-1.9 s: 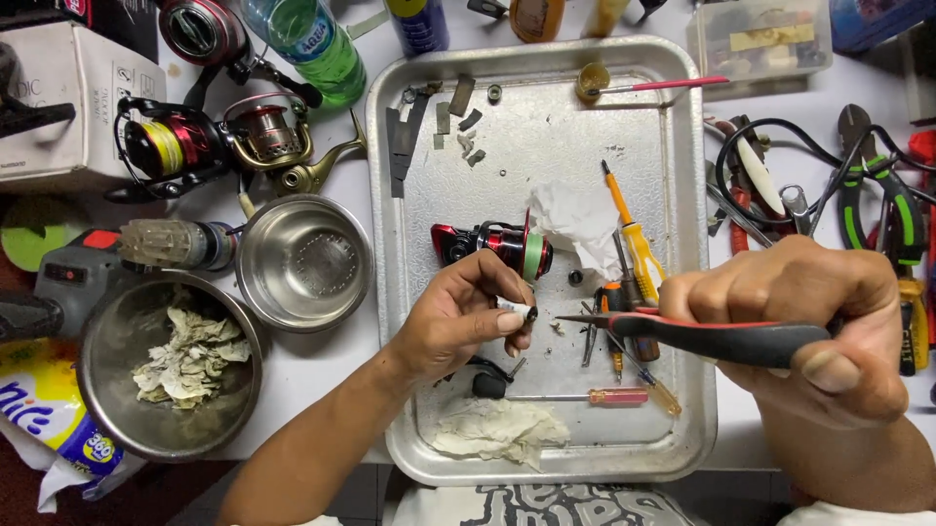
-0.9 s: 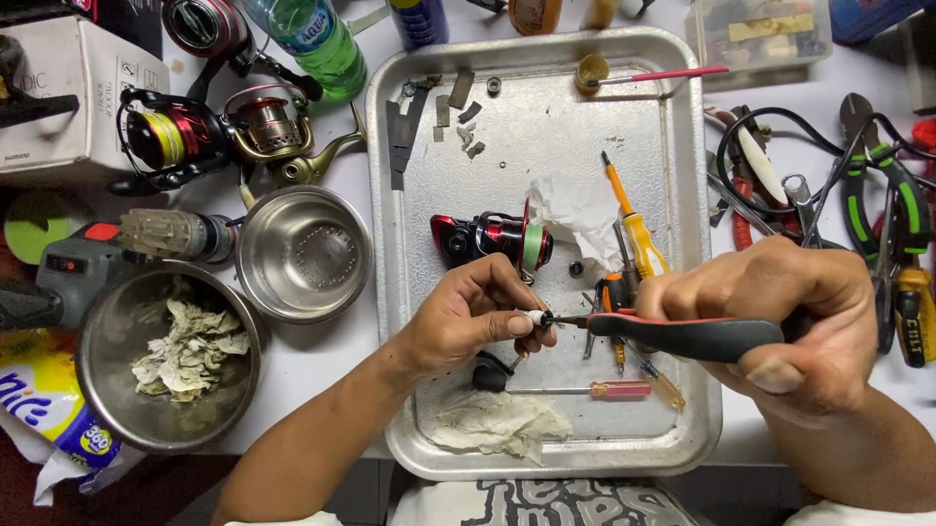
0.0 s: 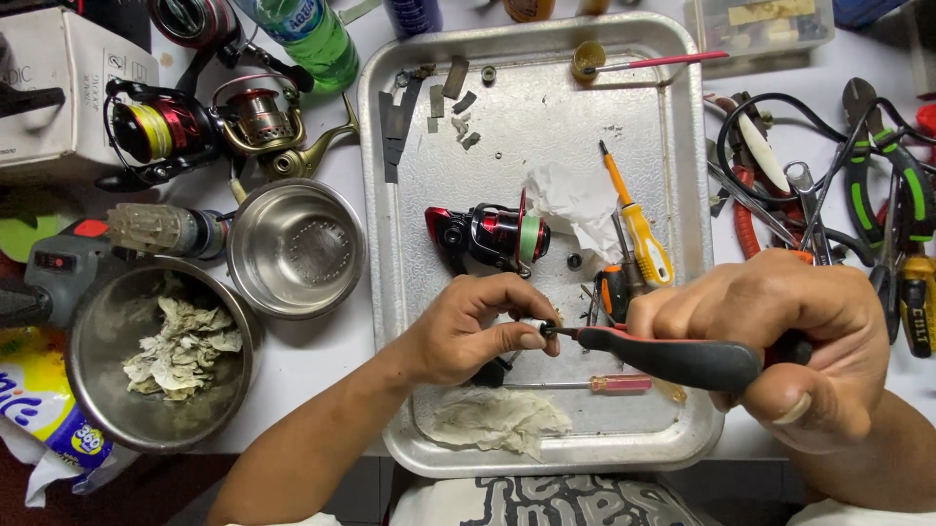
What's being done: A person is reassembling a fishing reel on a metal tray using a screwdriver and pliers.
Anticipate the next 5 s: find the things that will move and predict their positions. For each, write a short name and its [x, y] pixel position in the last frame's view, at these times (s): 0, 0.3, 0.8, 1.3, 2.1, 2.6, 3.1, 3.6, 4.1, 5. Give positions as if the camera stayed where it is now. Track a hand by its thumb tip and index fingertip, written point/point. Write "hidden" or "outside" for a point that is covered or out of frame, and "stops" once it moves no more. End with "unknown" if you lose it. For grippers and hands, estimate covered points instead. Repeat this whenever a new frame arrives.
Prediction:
red and black needle-nose pliers: [646, 352] [644, 360] [640, 354] [642, 318] [648, 329] [644, 332] [645, 333] [649, 336] [712, 294] [619, 271]
left hand: [541, 337]/[552, 322] [540, 333]/[553, 322] [533, 330]/[548, 323] [530, 328]/[538, 310] [530, 321]/[540, 307] [539, 326]/[551, 311] [545, 330]/[553, 309] [533, 325]/[556, 325] [543, 331]/[561, 318] [543, 336]/[555, 320]
right hand: [772, 392]/[726, 391] [787, 372]/[720, 400] [777, 345]/[730, 388] [787, 301]/[733, 341] [778, 354]/[759, 350] [780, 363]/[731, 374] [776, 351]/[742, 369] [780, 341]/[745, 366] [871, 326]/[833, 356] [691, 246]/[645, 213]

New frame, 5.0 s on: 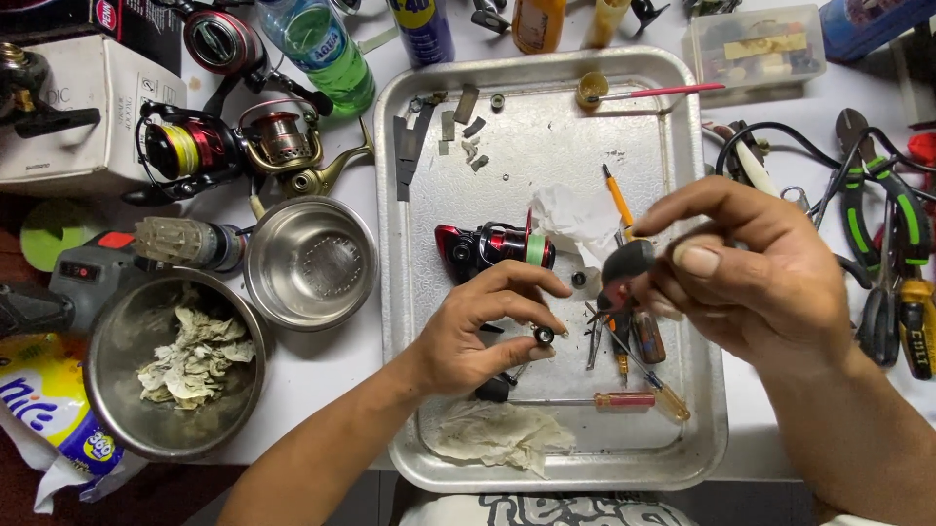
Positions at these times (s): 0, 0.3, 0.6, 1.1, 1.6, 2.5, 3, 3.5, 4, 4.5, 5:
red and black needle-nose pliers: [620, 285] [553, 286] [565, 300] [571, 313] [567, 314] [626, 260] [621, 262] [617, 268] [618, 273] [608, 271] [606, 275]
small white and black cylindrical reel part: [544, 335] [540, 324] [542, 333] [545, 340] [531, 325] [527, 300] [526, 299] [524, 302] stops
left hand: [548, 349]/[560, 333] [544, 335]/[555, 316] [547, 344]/[555, 322] [546, 358]/[553, 331] [533, 350]/[546, 325] [529, 318]/[542, 291] [525, 312]/[548, 291] [518, 309]/[544, 294] [521, 313]/[545, 298] [520, 310]/[543, 298] [515, 309]/[537, 297]
right hand: [687, 261]/[645, 231] [598, 251]/[565, 223] [601, 270]/[571, 233] [581, 310]/[553, 225] [581, 279]/[552, 251] [659, 203]/[638, 182] [662, 208]/[636, 182] [658, 211]/[635, 186] [658, 205]/[629, 187] [628, 222]/[625, 197] [650, 228]/[617, 199]

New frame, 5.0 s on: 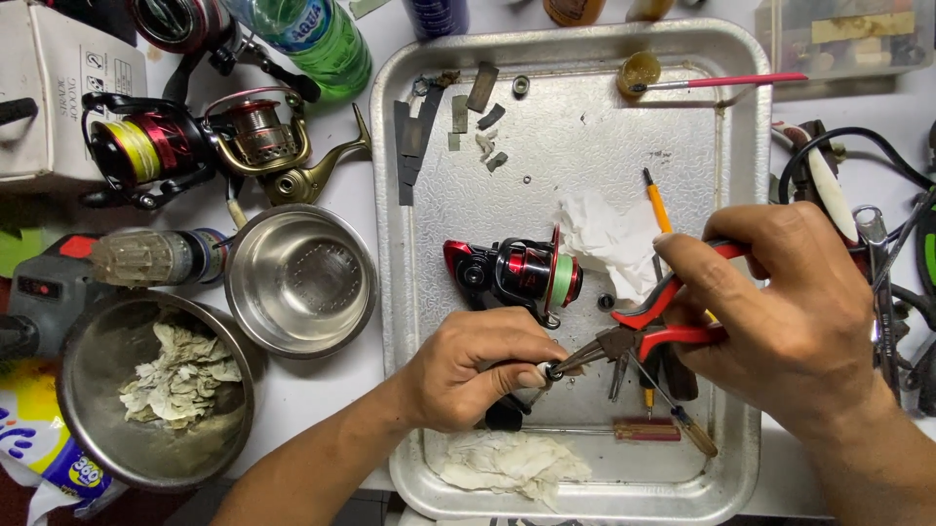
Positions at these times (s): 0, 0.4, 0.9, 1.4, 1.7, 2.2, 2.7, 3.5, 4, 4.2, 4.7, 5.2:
red and black needle-nose pliers: [645, 327] [638, 332] [654, 312] [656, 302] [657, 301] [659, 294] [655, 286] [654, 280] stops
left hand: [538, 374]/[564, 355] [536, 380]/[566, 368] [536, 370]/[565, 350] [544, 376]/[572, 353] [547, 381]/[572, 359] [550, 387]/[568, 356] [551, 398]/[559, 365] stops
right hand: [702, 272]/[668, 241] [687, 283]/[656, 247] [709, 266]/[694, 226] [721, 251]/[693, 219] [721, 249]/[696, 218] [716, 250]/[700, 213] [721, 238]/[696, 203] stops

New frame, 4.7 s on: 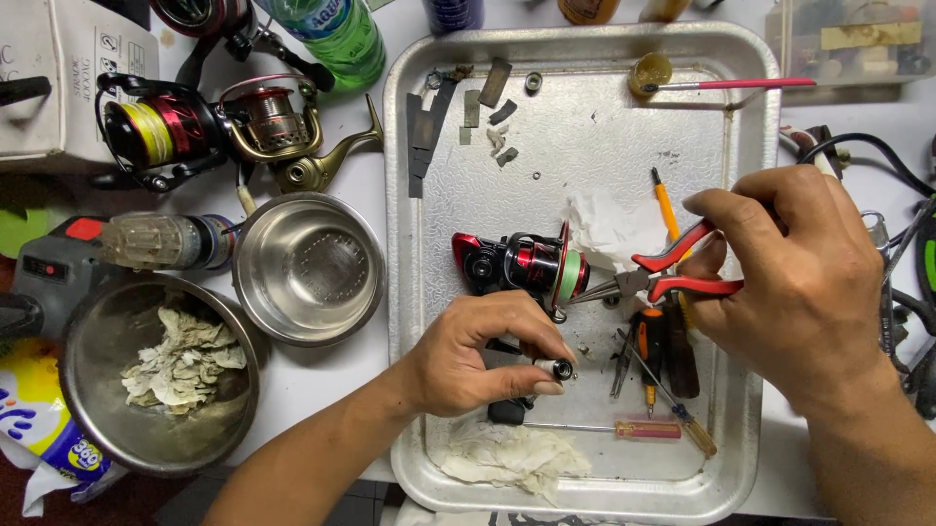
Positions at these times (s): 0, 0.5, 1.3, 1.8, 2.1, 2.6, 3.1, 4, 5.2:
small white and black cylindrical reel part: [557, 368] [555, 366] [558, 361] [556, 358] [556, 362] [559, 349] [559, 352] [556, 346] [556, 342]
left hand: [558, 388]/[565, 358] [561, 385]/[563, 353] [560, 374]/[569, 352] [559, 376]/[555, 353] [558, 375]/[561, 353] [559, 369]/[570, 340] [560, 371]/[571, 346] [556, 361]/[571, 340] [557, 356]/[568, 333]

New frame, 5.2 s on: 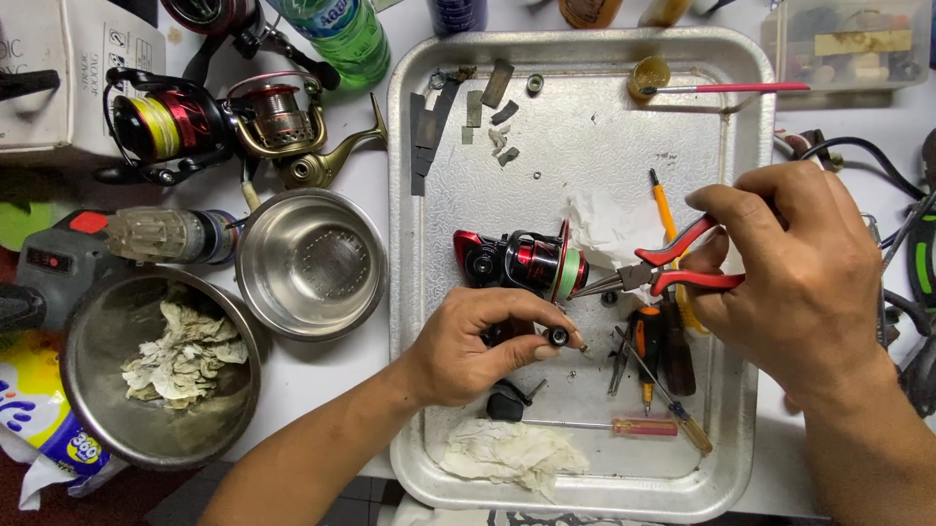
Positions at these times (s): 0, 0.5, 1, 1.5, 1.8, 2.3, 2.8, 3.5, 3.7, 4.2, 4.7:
red and black needle-nose pliers: [663, 269] [664, 268] [662, 278] [665, 302] [661, 302] [660, 299] [674, 313] [715, 271] [698, 268] [717, 282] [723, 288]
small white and black cylindrical reel part: [557, 336] [545, 327] [546, 328] [563, 342] [565, 345] [564, 341] [581, 344] [596, 297] [588, 298] [588, 311] [605, 315]
left hand: [558, 350]/[569, 327] [544, 346]/[554, 324] [547, 344]/[554, 326] [563, 362]/[568, 336] [565, 363]/[569, 332] [564, 357]/[569, 330] [575, 359]/[589, 331] [586, 302]/[607, 284] [580, 300]/[596, 289] [581, 311]/[601, 296] [600, 321]/[626, 316]
right hand: [722, 230]/[704, 192] [721, 241]/[707, 190] [742, 233]/[698, 182] [717, 207]/[695, 211] [718, 217]/[695, 217] [690, 215]/[686, 211] [747, 222]/[718, 215] [841, 194]/[783, 170] [817, 227]/[767, 169] [846, 194]/[801, 171] [849, 205]/[805, 174]

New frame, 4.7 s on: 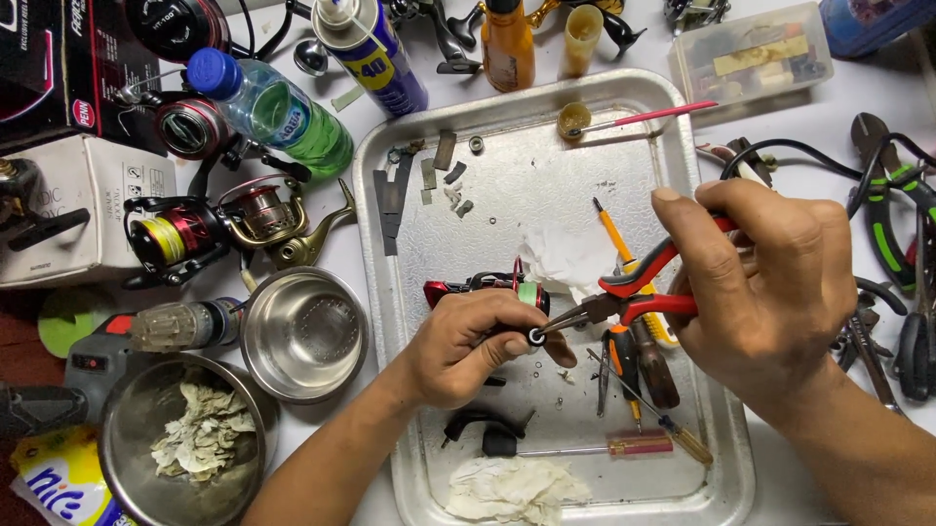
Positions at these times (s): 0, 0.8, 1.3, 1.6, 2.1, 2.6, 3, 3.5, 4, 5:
left hand: [526, 342]/[559, 334] [530, 346]/[549, 345] [524, 348]/[552, 345] [528, 347]/[546, 337] [524, 342]/[545, 332] [521, 343]/[543, 335] [518, 342]/[539, 328] [520, 344]/[542, 338] [518, 344]/[539, 333] [535, 360]/[540, 335]
right hand: [708, 208]/[666, 188] [735, 236]/[659, 225] [727, 210]/[665, 192] [707, 214]/[655, 208] [670, 225]/[641, 223] [691, 227]/[641, 226] [693, 239]/[635, 222] [684, 231]/[637, 217] [695, 233]/[637, 223] [727, 220]/[660, 211]

